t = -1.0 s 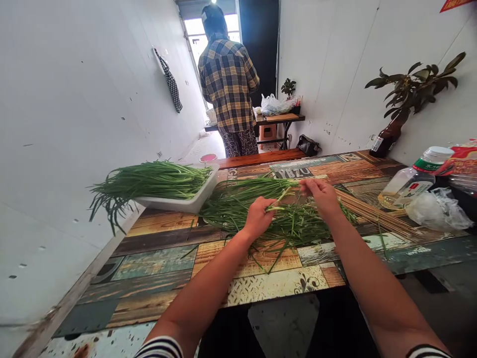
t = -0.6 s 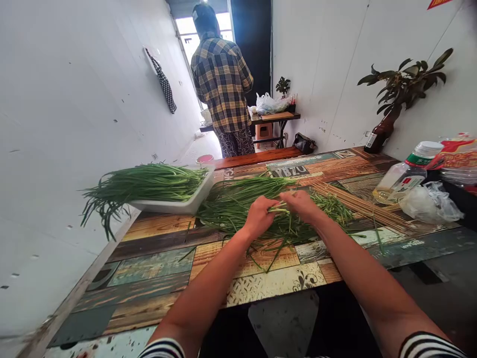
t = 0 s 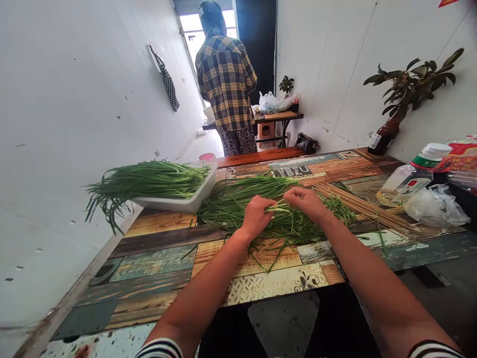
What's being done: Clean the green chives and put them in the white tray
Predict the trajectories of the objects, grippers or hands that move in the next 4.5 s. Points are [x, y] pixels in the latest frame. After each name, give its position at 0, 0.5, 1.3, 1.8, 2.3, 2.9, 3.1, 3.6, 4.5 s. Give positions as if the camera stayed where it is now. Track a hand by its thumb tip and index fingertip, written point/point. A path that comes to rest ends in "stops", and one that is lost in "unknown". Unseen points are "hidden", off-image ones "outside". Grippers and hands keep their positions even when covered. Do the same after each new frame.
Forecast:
left hand: [274, 207]/[278, 206] [274, 204]/[276, 202] [266, 199]/[267, 193] [272, 203]/[277, 197] [273, 205]/[275, 212] [272, 202]/[273, 212] stops
right hand: [285, 194]/[286, 200] [289, 193]/[289, 197] [292, 194]/[290, 193] [290, 198]/[292, 203] [286, 197]/[286, 201] [296, 193]/[304, 198] [292, 196]/[297, 200] [291, 199]/[296, 201] [287, 196]/[287, 198]

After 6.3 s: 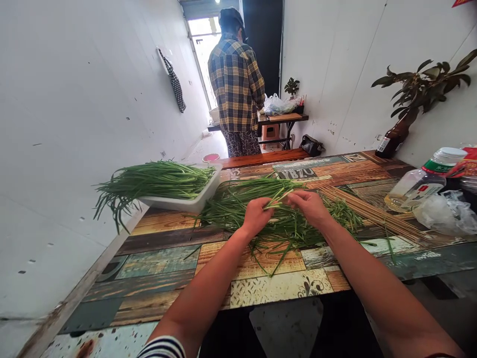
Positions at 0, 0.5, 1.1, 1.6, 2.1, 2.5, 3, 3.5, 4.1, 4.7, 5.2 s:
bunch of green chives: [245, 211] [245, 211] [245, 211] [246, 212] [240, 207] [231, 204] [244, 210] [249, 215] [249, 214] stops
left hand: [275, 204]/[275, 212] [276, 203]/[275, 212] [277, 202]/[271, 216] [280, 204]/[278, 214] [261, 190]/[264, 200] [244, 189]/[248, 187] [273, 210]/[277, 204] [284, 222]/[284, 219] [280, 216]/[285, 209] [273, 209]/[280, 197] [276, 208]/[282, 206]
right hand: [289, 195]/[287, 199] [290, 194]/[289, 195] [297, 189]/[297, 192] [281, 200]/[286, 207] [307, 183]/[307, 188] [301, 187]/[299, 183] [303, 190]/[302, 190] [301, 191]/[299, 188] [305, 186]/[305, 186] [292, 199]/[291, 197] [284, 205]/[283, 207]

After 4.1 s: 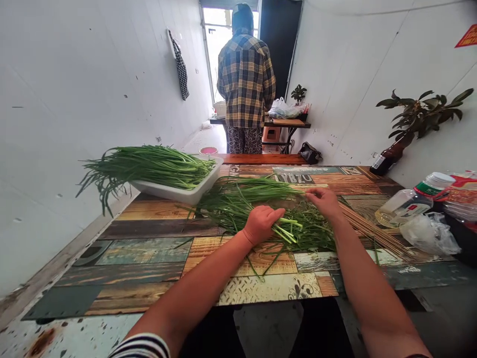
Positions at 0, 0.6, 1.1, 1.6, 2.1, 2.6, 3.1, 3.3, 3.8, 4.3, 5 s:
left hand: [278, 217]/[283, 211] [272, 210]/[281, 199] [274, 209]/[281, 208] [272, 207]/[276, 208] [273, 209]/[275, 213] [273, 212]/[279, 211] [272, 215]/[280, 212] [274, 213]/[279, 210] [272, 210]/[275, 214] [271, 212]/[275, 214] [268, 207]/[271, 201]
right hand: [305, 191]/[305, 191] [293, 202]/[292, 200] [283, 208]/[281, 209] [308, 200]/[307, 201] [286, 206]/[284, 206] [288, 204]/[288, 213] [304, 196]/[307, 204] [310, 198]/[303, 198] [291, 201]/[290, 206] [289, 201]/[289, 208] [304, 193]/[300, 189]

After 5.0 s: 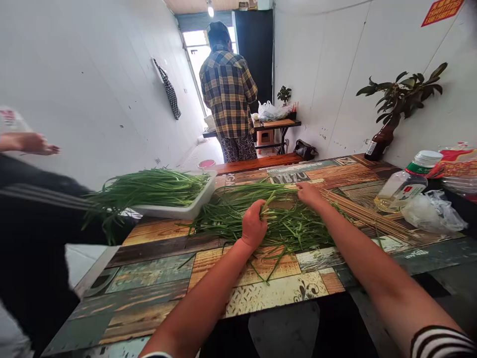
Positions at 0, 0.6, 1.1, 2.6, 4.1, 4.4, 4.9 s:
left hand: [264, 212]/[266, 205] [265, 211]/[270, 202] [270, 210]/[274, 208] [272, 218]/[281, 215] [268, 211]/[274, 204] [267, 211]/[273, 207] [264, 213]/[271, 208]
right hand: [299, 192]/[295, 188] [293, 193]/[293, 199] [284, 202]/[284, 207] [290, 205]/[303, 212] [285, 207]/[285, 210] [281, 210]/[281, 213] [300, 192]/[309, 203]

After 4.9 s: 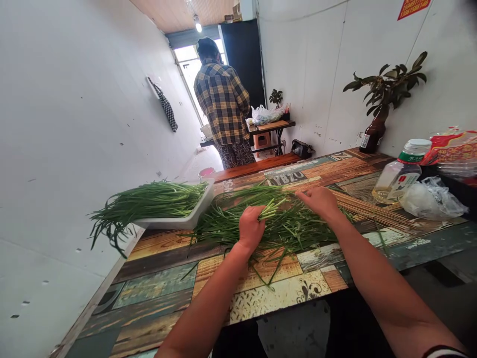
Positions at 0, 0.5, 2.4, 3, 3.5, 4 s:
bunch of green chives: [238, 222] [239, 221] hidden [224, 224] [234, 227] [234, 225]
right hand: [296, 191]/[306, 201] [281, 208]/[282, 212] [284, 186]/[282, 185] [276, 198]/[275, 198] [281, 207]/[281, 210] [281, 209]/[273, 207]

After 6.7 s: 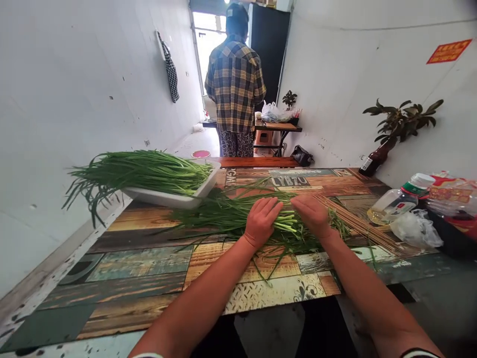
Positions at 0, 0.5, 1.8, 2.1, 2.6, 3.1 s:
left hand: [272, 216]/[283, 204] [273, 208]/[276, 205] [272, 211]/[273, 210] stops
right hand: [296, 208]/[287, 205] [284, 209]/[283, 204] [302, 194]/[296, 205] [286, 207]/[286, 216] [292, 206]/[286, 205] [291, 204]/[286, 207]

